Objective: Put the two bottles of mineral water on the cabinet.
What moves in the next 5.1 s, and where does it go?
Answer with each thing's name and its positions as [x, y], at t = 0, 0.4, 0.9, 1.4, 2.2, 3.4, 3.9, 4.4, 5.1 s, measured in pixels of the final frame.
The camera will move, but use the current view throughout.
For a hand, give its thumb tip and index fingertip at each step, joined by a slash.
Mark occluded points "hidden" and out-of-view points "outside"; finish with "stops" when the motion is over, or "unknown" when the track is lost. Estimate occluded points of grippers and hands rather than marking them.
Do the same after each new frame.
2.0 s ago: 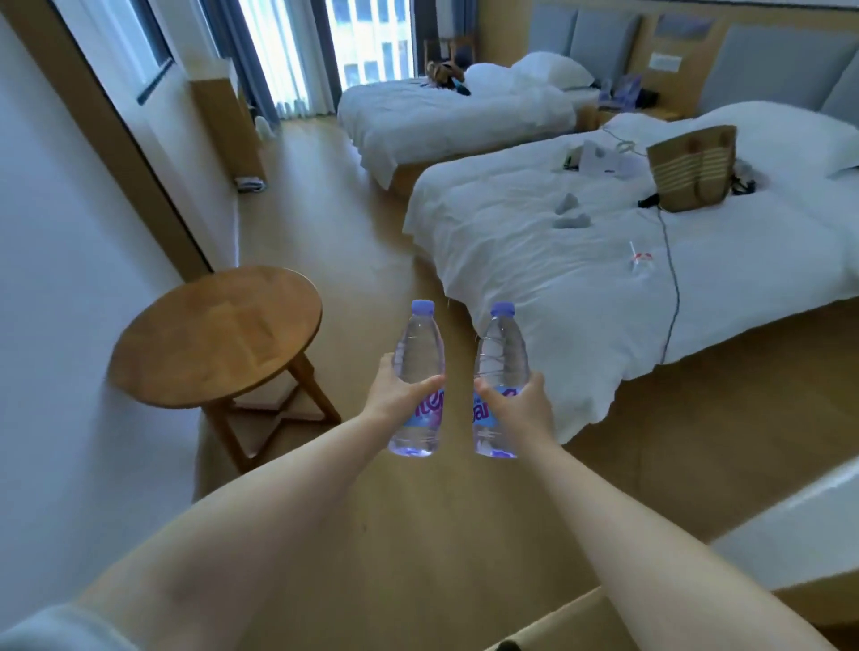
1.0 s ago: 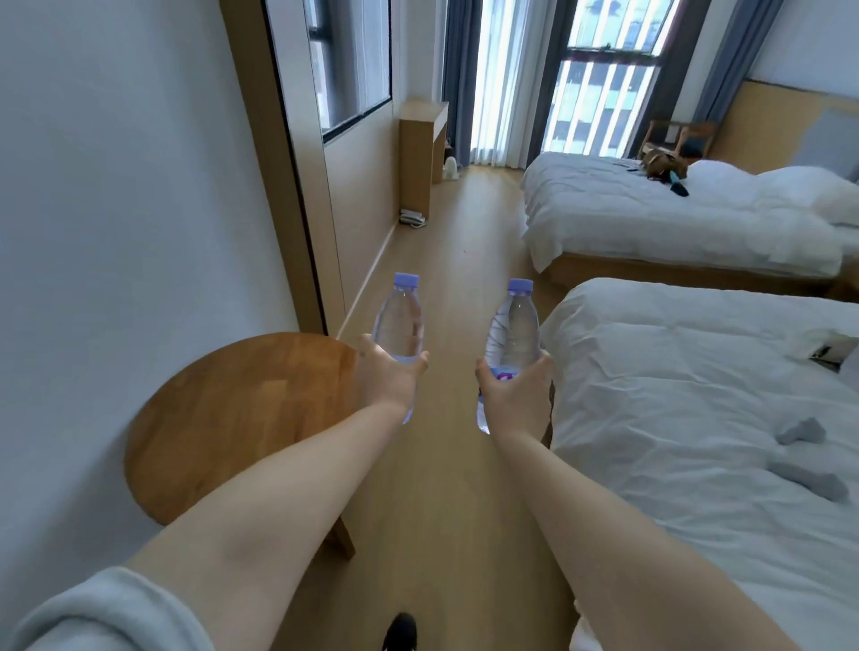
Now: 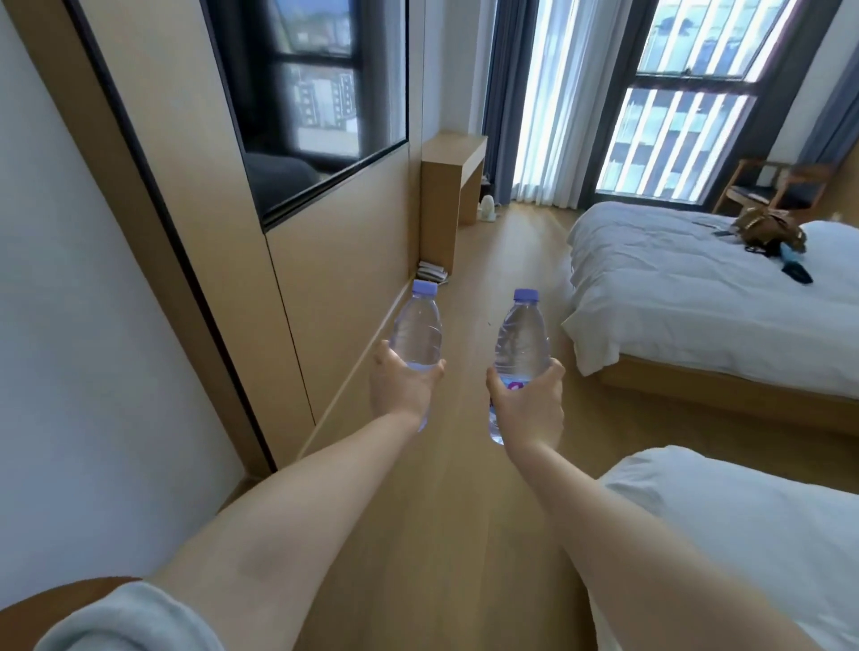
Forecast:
clear water bottle with purple cap: [416, 354] [417, 254] [437, 190] [454, 149] [467, 130] [439, 116] [432, 121] [429, 135] [425, 135]
clear water bottle with purple cap: [518, 366] [483, 258] [484, 199] [491, 157] [491, 131] [455, 110] [438, 118] [431, 132] [427, 136]
left hand: [443, 357]/[394, 345] [436, 254]/[407, 256] [451, 190]/[430, 192] [464, 151]/[449, 149] [474, 131]/[464, 130] [443, 114]/[435, 116] [435, 118]/[429, 123] [431, 133]/[424, 135] [427, 135]/[421, 133]
right hand: [492, 365]/[541, 357] [467, 259]/[498, 256] [472, 199]/[494, 201] [481, 155]/[498, 157] [484, 128]/[496, 130] [451, 110]/[456, 110] [437, 118]/[437, 119] [431, 133]/[428, 133] [429, 139]/[426, 138]

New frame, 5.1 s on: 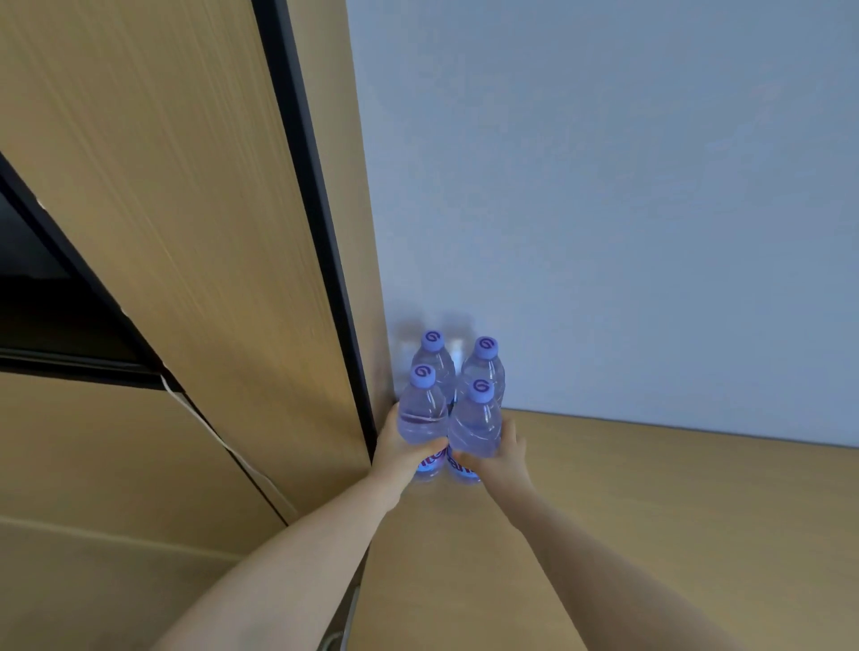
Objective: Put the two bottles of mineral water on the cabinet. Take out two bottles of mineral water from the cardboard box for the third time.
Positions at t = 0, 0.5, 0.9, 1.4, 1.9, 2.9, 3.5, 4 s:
left hand: [456, 431]/[441, 401] [454, 454]/[442, 423] [455, 446]/[443, 426] [415, 497]/[406, 472] [246, 516]/[243, 527] outside outside outside
right hand: [457, 447]/[472, 432] [461, 454]/[480, 440] [465, 455]/[479, 446] [470, 493]/[483, 486] [317, 510]/[316, 528] outside outside outside

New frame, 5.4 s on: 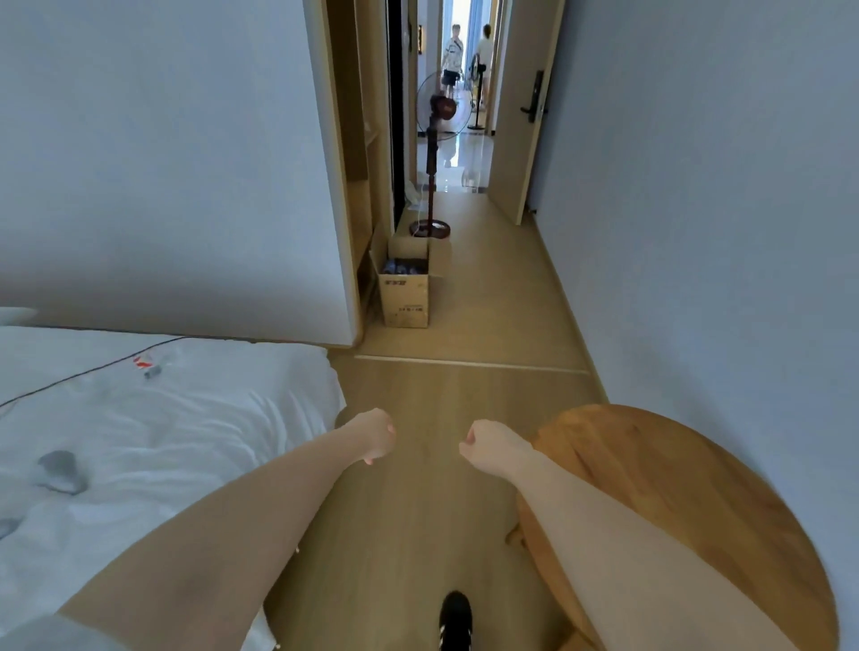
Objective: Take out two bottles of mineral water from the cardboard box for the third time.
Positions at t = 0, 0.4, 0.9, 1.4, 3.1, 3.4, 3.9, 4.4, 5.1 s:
clear water bottle with purple cap: hidden hidden hidden hidden hidden [410, 260] [410, 260] [409, 269] [408, 236]
left hand: [383, 434]/[388, 428] [410, 308]/[416, 311] [396, 237]/[396, 241] [414, 204]/[412, 211] [395, 200]/[399, 198] [402, 229]/[404, 230] [410, 269]/[411, 274] [411, 277]/[414, 282] [411, 265]/[409, 269]
right hand: [462, 440]/[472, 444] [473, 317]/[480, 327] [443, 239]/[449, 246] [441, 209]/[443, 216] [411, 204]/[415, 198] [416, 230]/[420, 227] [420, 270]/[420, 274] [425, 280]/[422, 283] [408, 250]/[409, 246]

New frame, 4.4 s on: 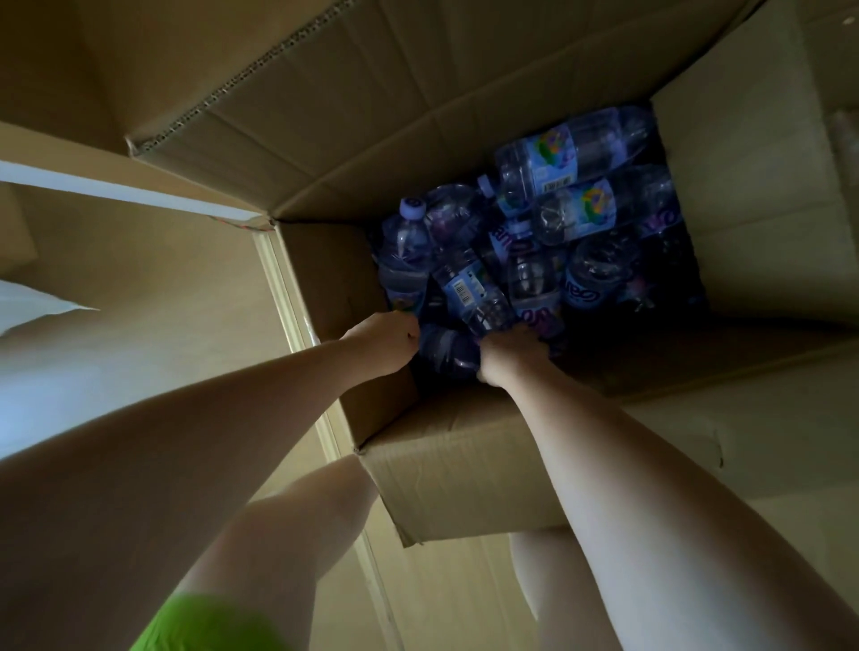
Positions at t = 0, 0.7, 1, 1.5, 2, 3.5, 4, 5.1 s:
clear water bottle with purple cap: [474, 295] [469, 309] [512, 258] [503, 185] [444, 115] [451, 295] [454, 312] [429, 302]
left hand: [412, 332]/[415, 340] [418, 336]/[435, 314] [479, 321]/[457, 214] [539, 177]/[518, 163] [527, 81]/[439, 148] [508, 269]/[435, 252] [493, 298]/[442, 279] [469, 292]/[415, 264]
right hand: [487, 367]/[498, 341] [485, 295]/[509, 292] [514, 217]/[564, 205] [569, 66]/[519, 114] [398, 278]/[476, 159] [557, 351]/[552, 367] [519, 347]/[530, 338] [473, 294]/[513, 319]

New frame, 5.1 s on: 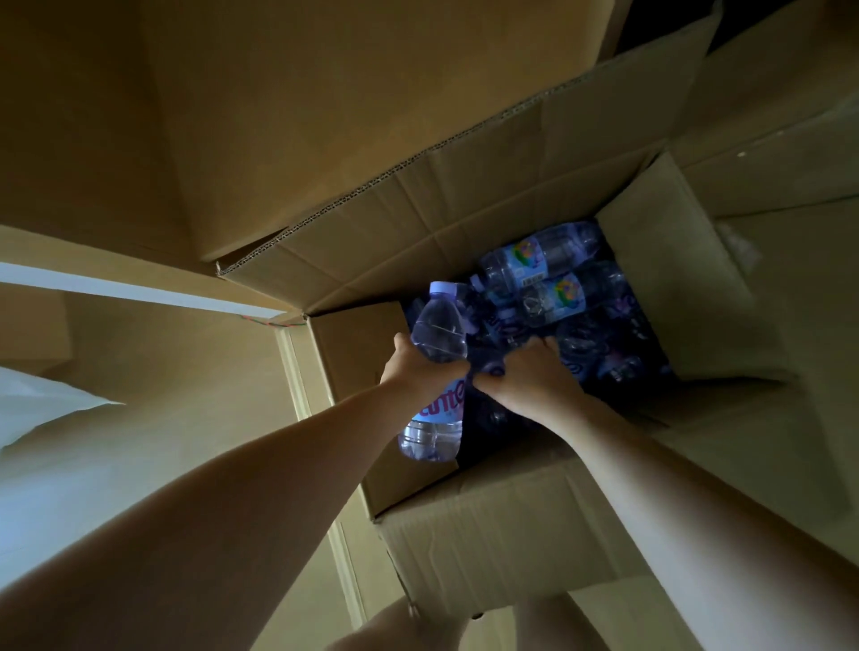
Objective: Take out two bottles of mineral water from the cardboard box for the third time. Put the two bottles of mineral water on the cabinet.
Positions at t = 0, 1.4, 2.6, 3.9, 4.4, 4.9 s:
clear water bottle with purple cap: [436, 373] [426, 371] [325, 419] hidden hidden hidden
clear water bottle with purple cap: hidden [483, 361] [483, 384] hidden hidden hidden
left hand: [468, 366]/[422, 346] [449, 357]/[412, 351] [366, 377]/[338, 346] unknown
right hand: [472, 368]/[508, 389] [452, 375]/[490, 367] [512, 389]/[466, 419] unknown

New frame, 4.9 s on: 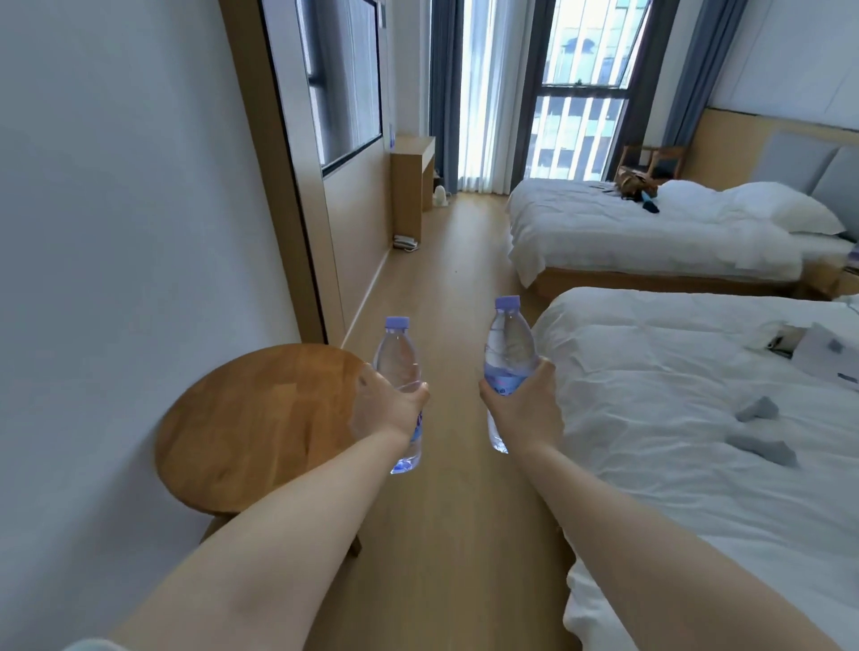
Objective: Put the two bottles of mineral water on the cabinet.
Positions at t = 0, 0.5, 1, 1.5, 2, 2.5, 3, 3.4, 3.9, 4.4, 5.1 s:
clear water bottle with purple cap: [399, 395] [417, 276] [450, 236] [466, 205] [457, 171] [451, 152] [441, 140] [439, 129] [445, 120] [434, 118] [421, 119]
clear water bottle with purple cap: [509, 375] [494, 268] [505, 224] [506, 195] [496, 163] [479, 146] [462, 140] [458, 126] [460, 116] [451, 116] [430, 117]
left hand: [422, 379]/[377, 373] [434, 265]/[400, 265] [463, 227]/[438, 230] [476, 198]/[456, 200] [466, 164]/[448, 166] [457, 148]/[445, 150] [445, 138]/[437, 137] [444, 126]/[435, 127] [449, 117]/[440, 117] [438, 115]/[430, 116] [422, 118]/[418, 118]
right hand: [482, 376]/[523, 363] [478, 265]/[511, 261] [493, 221]/[517, 218] [497, 193]/[514, 192] [488, 162]/[502, 160] [474, 146]/[484, 145] [457, 140]/[466, 138] [453, 126]/[462, 125] [456, 116]/[464, 115] [447, 116]/[452, 115] [428, 117]/[431, 116]

